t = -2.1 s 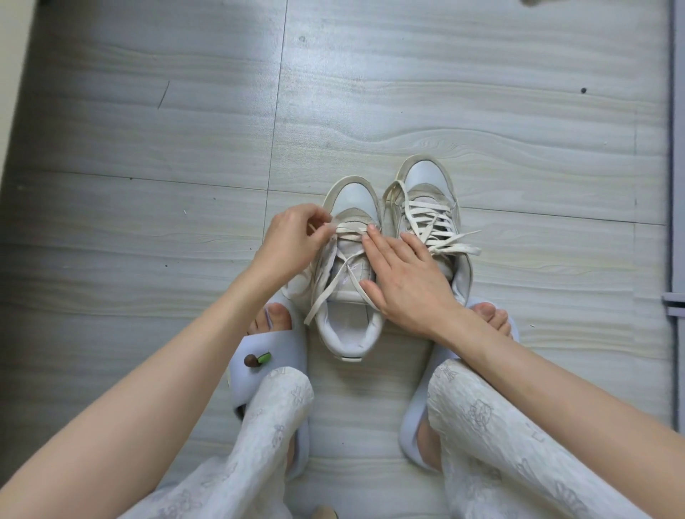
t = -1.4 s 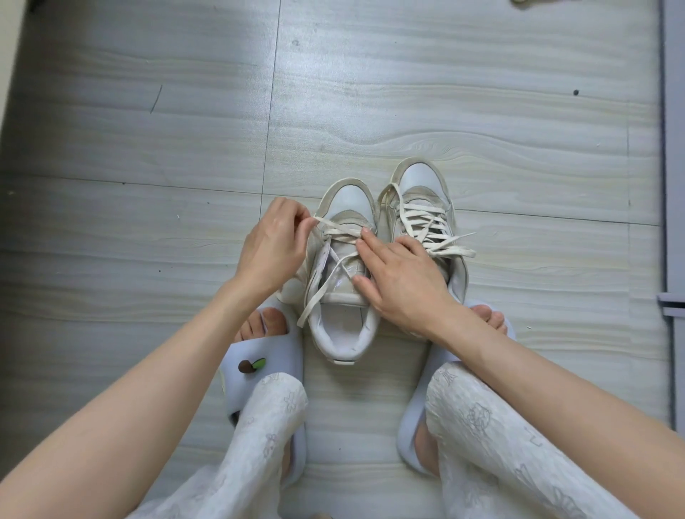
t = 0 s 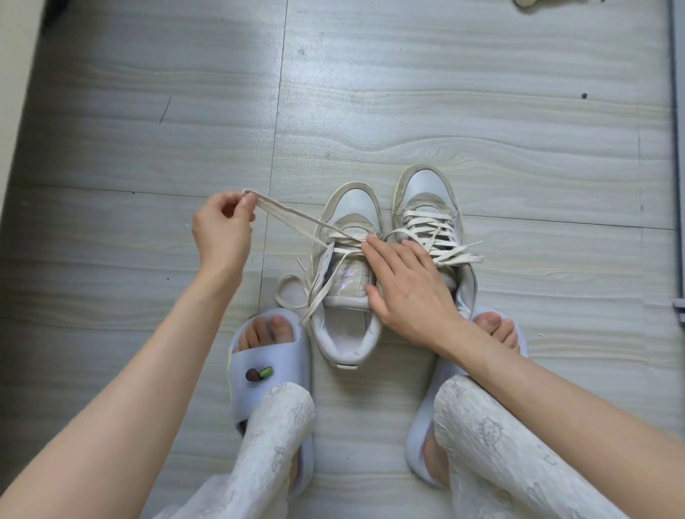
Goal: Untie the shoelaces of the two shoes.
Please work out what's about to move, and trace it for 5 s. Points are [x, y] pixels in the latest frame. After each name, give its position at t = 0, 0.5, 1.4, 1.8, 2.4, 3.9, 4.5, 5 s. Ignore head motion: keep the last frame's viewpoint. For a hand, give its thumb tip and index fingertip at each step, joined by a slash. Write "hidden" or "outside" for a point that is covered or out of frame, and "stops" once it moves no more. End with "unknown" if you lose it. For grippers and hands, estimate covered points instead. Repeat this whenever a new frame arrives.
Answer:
cream flat shoelace: [316, 235] [329, 239] [324, 235] [301, 233] [309, 227] [332, 227] [339, 231] [345, 236]
left hand: [248, 194]/[252, 199] [327, 239]/[326, 249] [317, 235]/[319, 239] [243, 220]/[227, 211] [339, 257]/[336, 251] [336, 264]/[334, 259] stops
right hand: [371, 282]/[374, 249] [374, 285]/[377, 250] [374, 287]/[373, 251] [374, 252]/[377, 247] [374, 228]/[377, 222] [396, 266]/[398, 257] [403, 226]/[393, 208] [439, 187]/[433, 191]

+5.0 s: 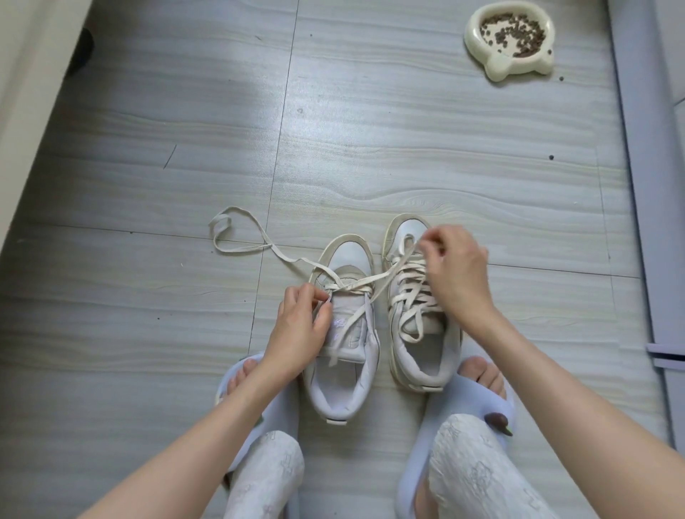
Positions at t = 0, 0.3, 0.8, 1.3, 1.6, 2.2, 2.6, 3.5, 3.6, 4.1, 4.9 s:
white and beige sneaker: [342, 331] [343, 331] [343, 331] [341, 331] [341, 330] [341, 330] [342, 332] [341, 317] [345, 318] [345, 305] [339, 306]
cream flat shoelace: [337, 280] [334, 276] [331, 276] [337, 287] [344, 292] [335, 317] [342, 337] [331, 319] [337, 300] [332, 271] [328, 265]
left hand: [327, 304]/[327, 301] [327, 305]/[327, 302] [326, 305]/[328, 302] [334, 293]/[333, 285] [331, 288]/[323, 289] [321, 326]/[314, 319] [350, 302]/[340, 320] [344, 243]/[342, 252] [344, 218]/[342, 229] [345, 124]/[340, 133] [299, 222]/[313, 204]
right hand: [426, 238]/[420, 241] [402, 278]/[383, 259] [399, 266]/[397, 264] [387, 301]/[382, 287] [363, 311]/[366, 320] [357, 318]/[343, 320] [355, 335]/[360, 343] [343, 308]/[354, 253] [343, 306]/[355, 251] [350, 289]/[361, 242] [392, 249]/[380, 261]

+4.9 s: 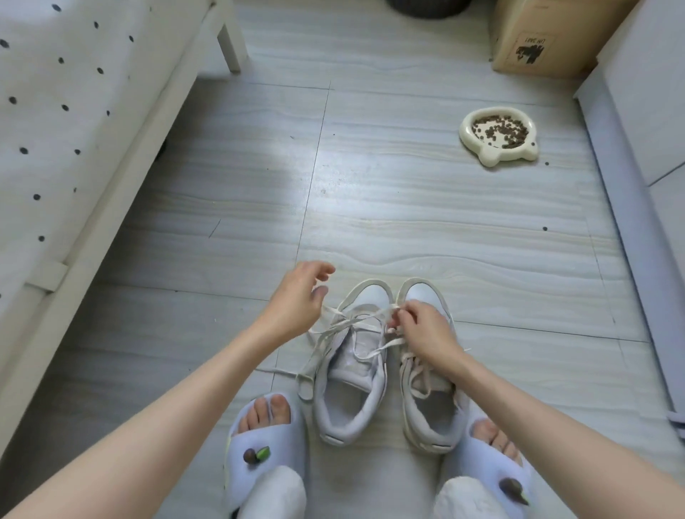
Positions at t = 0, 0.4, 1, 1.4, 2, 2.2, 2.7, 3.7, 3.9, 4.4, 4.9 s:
white and beige sneaker: [354, 362] [358, 354] [368, 325] stops
cream flat shoelace: [345, 323] [373, 317] [363, 312] [373, 313] [370, 291] [368, 295] [371, 316] [361, 286] [368, 283] [390, 289] [390, 298]
left hand: [321, 286]/[333, 270] [350, 312]/[345, 313] [283, 302]/[278, 306] [346, 308]/[341, 322] [329, 273]/[322, 291] [335, 286]/[315, 296] [337, 324]/[332, 326] [320, 281]/[313, 297] [329, 286]/[314, 306] [346, 312]/[341, 315] [358, 309]/[342, 317]
right hand: [401, 310]/[391, 320] [397, 295]/[389, 302] [430, 311]/[428, 309] [418, 325]/[430, 329] [424, 299]/[426, 304] [436, 291]/[443, 300] [400, 321]/[402, 308] [403, 286]/[407, 292] [410, 280]/[410, 288] [452, 274]/[459, 287] [423, 286]/[427, 293]

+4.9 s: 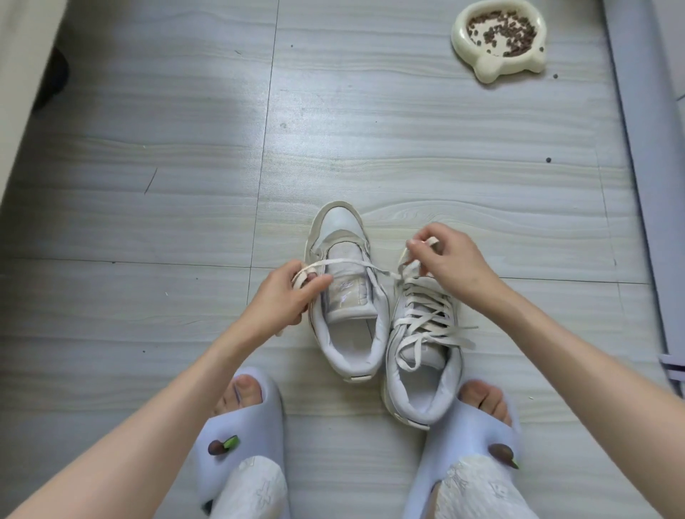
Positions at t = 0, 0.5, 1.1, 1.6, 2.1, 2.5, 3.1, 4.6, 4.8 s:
white and beige sneaker: [347, 292] [347, 292] [347, 292] [327, 285] [309, 267] stops
white and beige sneaker: [424, 334] [424, 334] [414, 333] [419, 328] [404, 300] stops
cream flat shoelace: [364, 264] [360, 221] [242, 219] stops
cream flat shoelace: [426, 319] [426, 319] [426, 319] [426, 319] [428, 297] [459, 312] [449, 300] [468, 299] [492, 282]
left hand: [329, 274]/[310, 285] [371, 246]/[370, 242] [258, 252]/[246, 234] [293, 282]/[298, 248] [382, 298]/[381, 287] [382, 298]/[379, 292] [284, 238]/[289, 240] [404, 302]/[384, 311] [409, 264]/[392, 276]
right hand: [406, 242]/[411, 251] [358, 170]/[349, 171] [403, 266]/[394, 264] [423, 317]/[436, 285] [431, 311]/[432, 308] [438, 314]/[438, 312] [532, 294]/[538, 290] [411, 304]/[419, 309] [448, 257]/[460, 270]

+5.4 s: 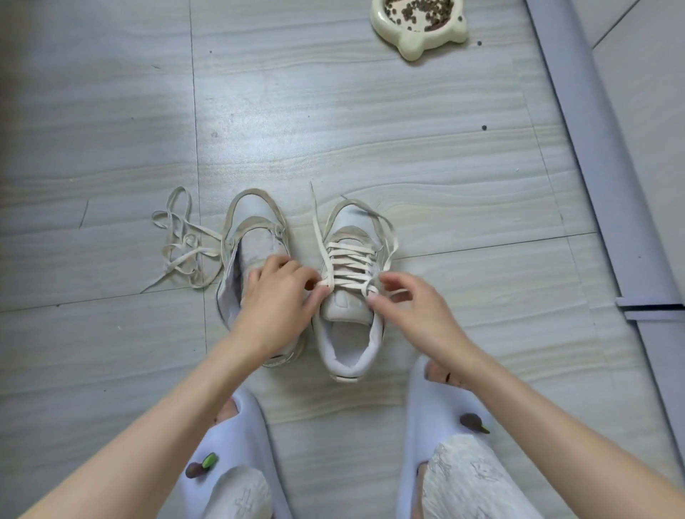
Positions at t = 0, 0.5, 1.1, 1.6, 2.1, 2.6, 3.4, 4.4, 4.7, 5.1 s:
white and beige sneaker: [350, 289] [352, 300] [349, 304] [344, 304] [344, 306] [338, 307] [349, 313] stops
cream flat shoelace: [352, 262] [349, 272] [344, 285] [335, 283] [332, 284] [334, 284] [349, 288] stops
left hand: [327, 283]/[319, 280] [348, 292]/[337, 307] [309, 306]/[308, 296] [274, 291]/[272, 311] [215, 309]/[209, 328] [334, 347]/[311, 315] [319, 333]/[312, 317] stops
right hand: [369, 295]/[371, 280] [378, 302]/[372, 275] [377, 311]/[365, 280] [375, 310]/[363, 277] [377, 312]/[362, 278] [369, 306]/[365, 293] [378, 277]/[376, 274] [393, 303]/[396, 324] [406, 278]/[408, 285] [427, 271]/[435, 293]

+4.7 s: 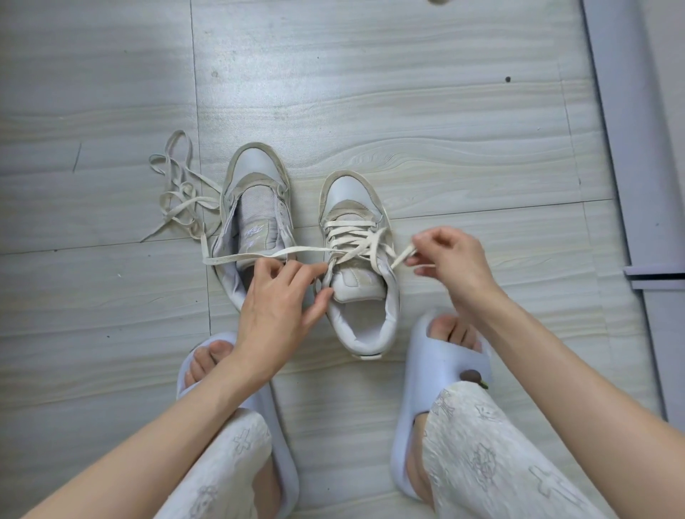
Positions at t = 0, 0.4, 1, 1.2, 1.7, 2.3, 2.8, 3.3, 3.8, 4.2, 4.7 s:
cream flat shoelace: [356, 242] [359, 242] [361, 240] [357, 240] [355, 259] [354, 251] [349, 253] [346, 248] [342, 246] [342, 253] [336, 245]
left hand: [327, 285]/[318, 267] [328, 286]/[318, 267] [328, 287]/[319, 264] [317, 255]/[315, 234] [367, 318]/[348, 333] [344, 245]/[336, 252] [344, 260]/[330, 245] [338, 208]/[339, 209] [294, 207]/[291, 213] [309, 258]/[309, 213] [274, 186]/[281, 183]
right hand: [415, 234]/[417, 241] [438, 228]/[444, 251] [439, 225]/[436, 240] [399, 241]/[402, 233] [369, 291]/[363, 302] [367, 261]/[368, 244] [361, 268]/[363, 250] [357, 270]/[363, 253] stops

